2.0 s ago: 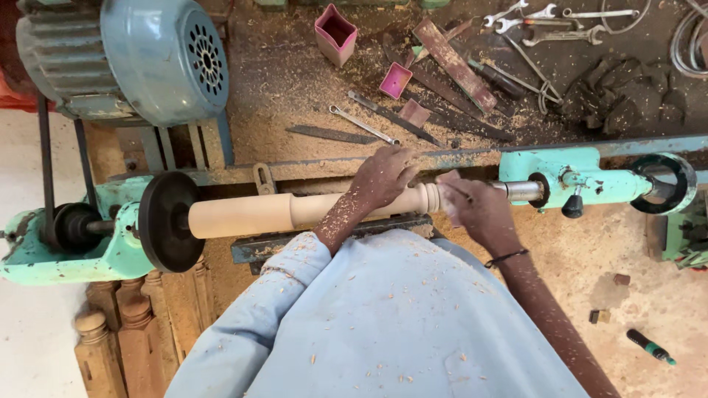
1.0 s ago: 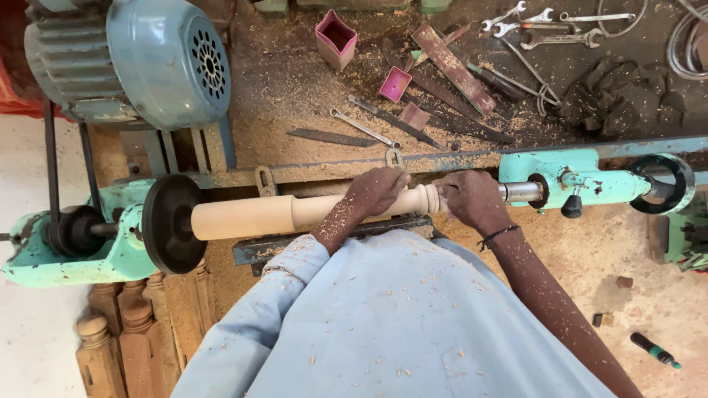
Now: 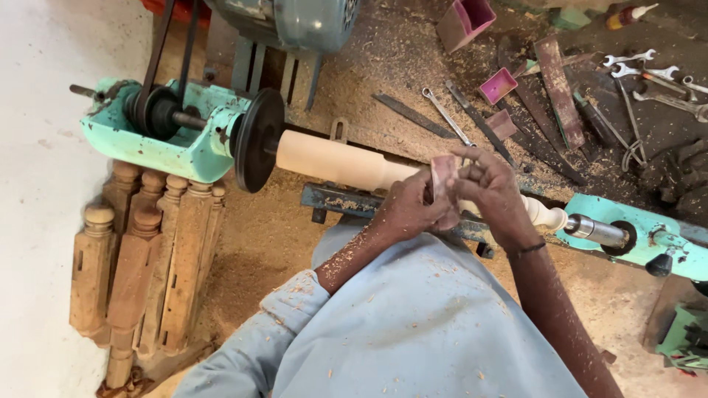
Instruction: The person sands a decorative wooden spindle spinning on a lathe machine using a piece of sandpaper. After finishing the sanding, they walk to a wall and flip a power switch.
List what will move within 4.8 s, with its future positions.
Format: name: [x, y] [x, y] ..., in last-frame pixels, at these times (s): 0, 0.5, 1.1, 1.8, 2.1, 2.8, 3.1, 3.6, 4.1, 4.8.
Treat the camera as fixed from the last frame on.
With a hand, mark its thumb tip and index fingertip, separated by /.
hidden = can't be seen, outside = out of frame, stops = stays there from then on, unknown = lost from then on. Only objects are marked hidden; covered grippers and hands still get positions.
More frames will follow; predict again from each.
reddish piece of sandpaper: [445, 190] [462, 173] [462, 192] [450, 207] [421, 205] [389, 170] [387, 169] [383, 164] stops
left hand: [451, 200]/[444, 187] [444, 180]/[445, 172] [457, 194]/[466, 187] [435, 194]/[442, 190] [414, 194]/[420, 188] [315, 202]/[300, 217] [315, 198]/[300, 214] [313, 196]/[298, 213] stops
right hand: [454, 182]/[453, 158] [478, 169]/[475, 163] [477, 211]/[474, 196] [450, 204]/[449, 209] [425, 209]/[422, 203] [384, 157]/[385, 159] [380, 154]/[382, 158] stops

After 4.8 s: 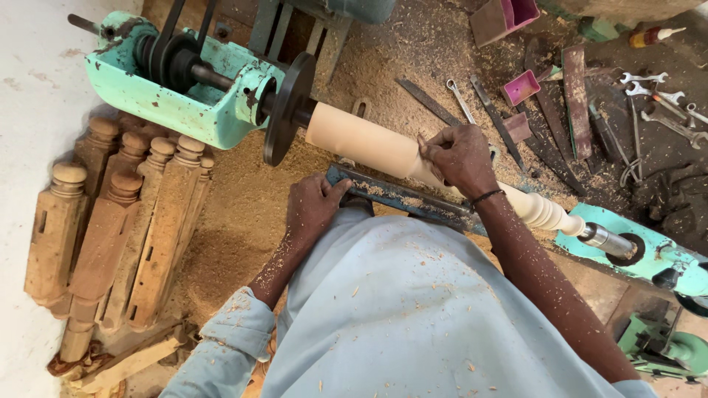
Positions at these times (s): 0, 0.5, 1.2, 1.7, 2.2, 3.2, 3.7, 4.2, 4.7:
reddish piece of sandpaper: [429, 158] [429, 157] [433, 159] [430, 154] [467, 172] [482, 177] [461, 156] [509, 175] [468, 152]
left hand: [349, 183]/[326, 199] [349, 184]/[328, 201] [349, 185]/[328, 203] [347, 182]/[326, 199] [476, 218]/[454, 205] [475, 187]/[474, 193] [462, 174]/[461, 183] [502, 188]/[494, 199] [471, 169]/[469, 181]
right hand: [424, 146]/[428, 150] [426, 146]/[426, 151] [426, 150]/[431, 152] [430, 152]/[435, 153] [473, 164]/[465, 167] [477, 178]/[482, 146] [465, 161]/[476, 152] [507, 176]/[515, 161] [473, 156]/[486, 145]

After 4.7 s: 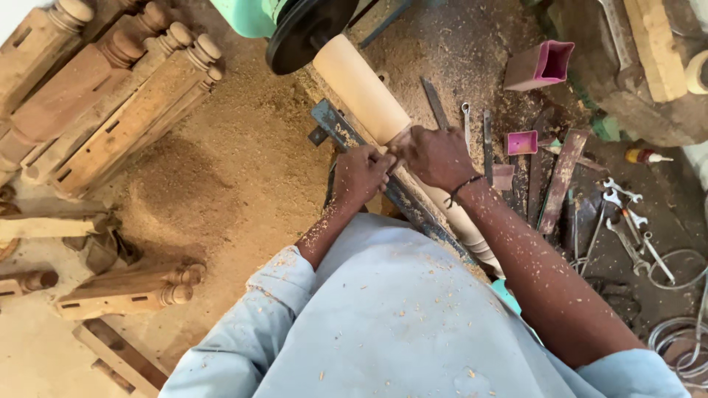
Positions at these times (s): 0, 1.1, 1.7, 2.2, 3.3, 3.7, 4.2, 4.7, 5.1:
reddish piece of sandpaper: [399, 143] [459, 204] [421, 150] [417, 144] [463, 190] [425, 143] [409, 124] [444, 175] [466, 197]
left hand: [393, 158]/[387, 169] [453, 211]/[437, 223] [415, 160]/[406, 174] [409, 155]/[401, 171] [457, 196]/[437, 209] [419, 151]/[405, 168] [400, 135]/[390, 148] [437, 185]/[423, 196] [460, 203]/[442, 213]
right hand: [402, 149]/[419, 149] [454, 205]/[470, 202] [420, 153]/[428, 155] [415, 147]/[422, 148] [458, 191]/[468, 193] [425, 146]/[431, 148] [406, 130]/[418, 132] [441, 178]/[452, 177] [460, 200]/[472, 190]

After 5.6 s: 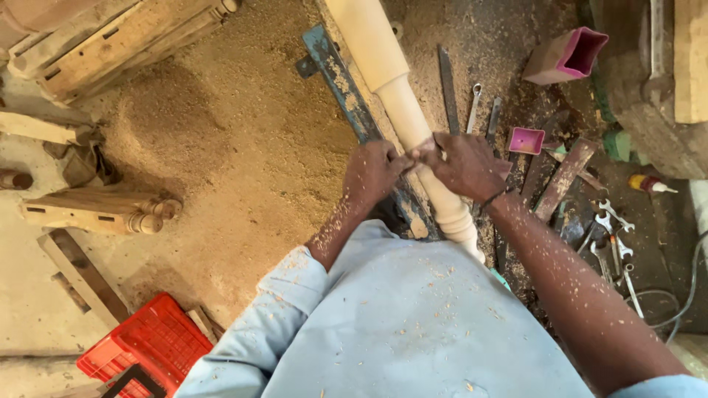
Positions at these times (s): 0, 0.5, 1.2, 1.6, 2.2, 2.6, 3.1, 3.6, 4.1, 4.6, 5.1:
reddish piece of sandpaper: [421, 150] [394, 99] [426, 172] [431, 196] [430, 192] [426, 180] [431, 175] [439, 194] [437, 188] [422, 128] [429, 166]
left hand: [413, 156]/[394, 165] [386, 105]/[370, 123] [417, 173]/[397, 184] [423, 200]/[405, 200] [437, 196]/[426, 202] [434, 179]/[420, 189] [440, 171]/[426, 182] [444, 196]/[430, 199] [445, 188]/[430, 194] [425, 130]/[412, 144] [430, 165]/[418, 174]
right hand: [417, 148]/[430, 152] [389, 97]/[406, 107] [419, 173]/[432, 174] [422, 202]/[439, 196] [460, 128]/[469, 121] [447, 103]/[464, 91] [454, 99]/[464, 88] [455, 120]/[472, 102] [463, 116]/[478, 100] [455, 53]/[460, 53] [455, 89]/[462, 93]

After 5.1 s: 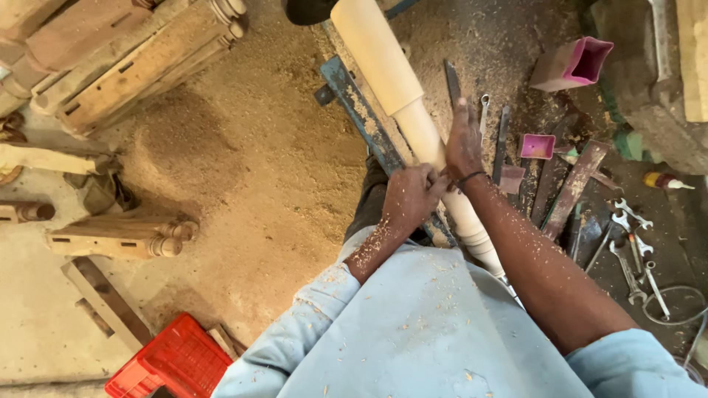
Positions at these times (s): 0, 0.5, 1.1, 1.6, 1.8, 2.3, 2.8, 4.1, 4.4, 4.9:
reddish piece of sandpaper: [445, 177] [447, 206] [462, 206] [465, 231] [455, 225] [462, 191] [453, 186] [443, 167] [449, 182] [459, 202]
left hand: [447, 177]/[436, 186] [453, 206]/[439, 214] [453, 215]/[445, 216] [449, 227]/[447, 224] [424, 191]/[424, 190] [368, 154]/[348, 161] [371, 156]/[349, 160] [371, 150]/[350, 155] stops
right hand: [465, 102]/[470, 103] [466, 135]/[478, 124] [481, 150]/[473, 143] [467, 236]/[459, 216] [458, 223]/[451, 214] [462, 195]/[460, 180] [456, 199]/[445, 174] [446, 176]/[437, 153] [452, 190]/[445, 168] [462, 212]/[453, 188]

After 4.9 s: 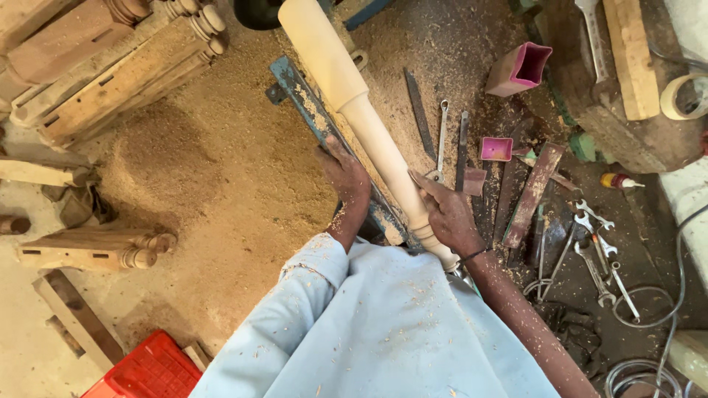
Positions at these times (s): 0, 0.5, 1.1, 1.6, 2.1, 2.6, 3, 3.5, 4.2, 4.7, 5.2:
reddish piece of sandpaper: [419, 182] [385, 126] [403, 155] [412, 173] [418, 188] [385, 125] [402, 157] [412, 179] [400, 155] [395, 150] [407, 176]
right hand: [422, 192]/[412, 168] [389, 135]/[379, 114] [407, 165]/[398, 144] [419, 183]/[409, 161] [425, 197]/[412, 177] [393, 134]/[379, 114] [411, 168]/[398, 145] [422, 191]/[409, 166] [416, 175]/[396, 145] [414, 166]/[390, 135] [424, 191]/[403, 163]

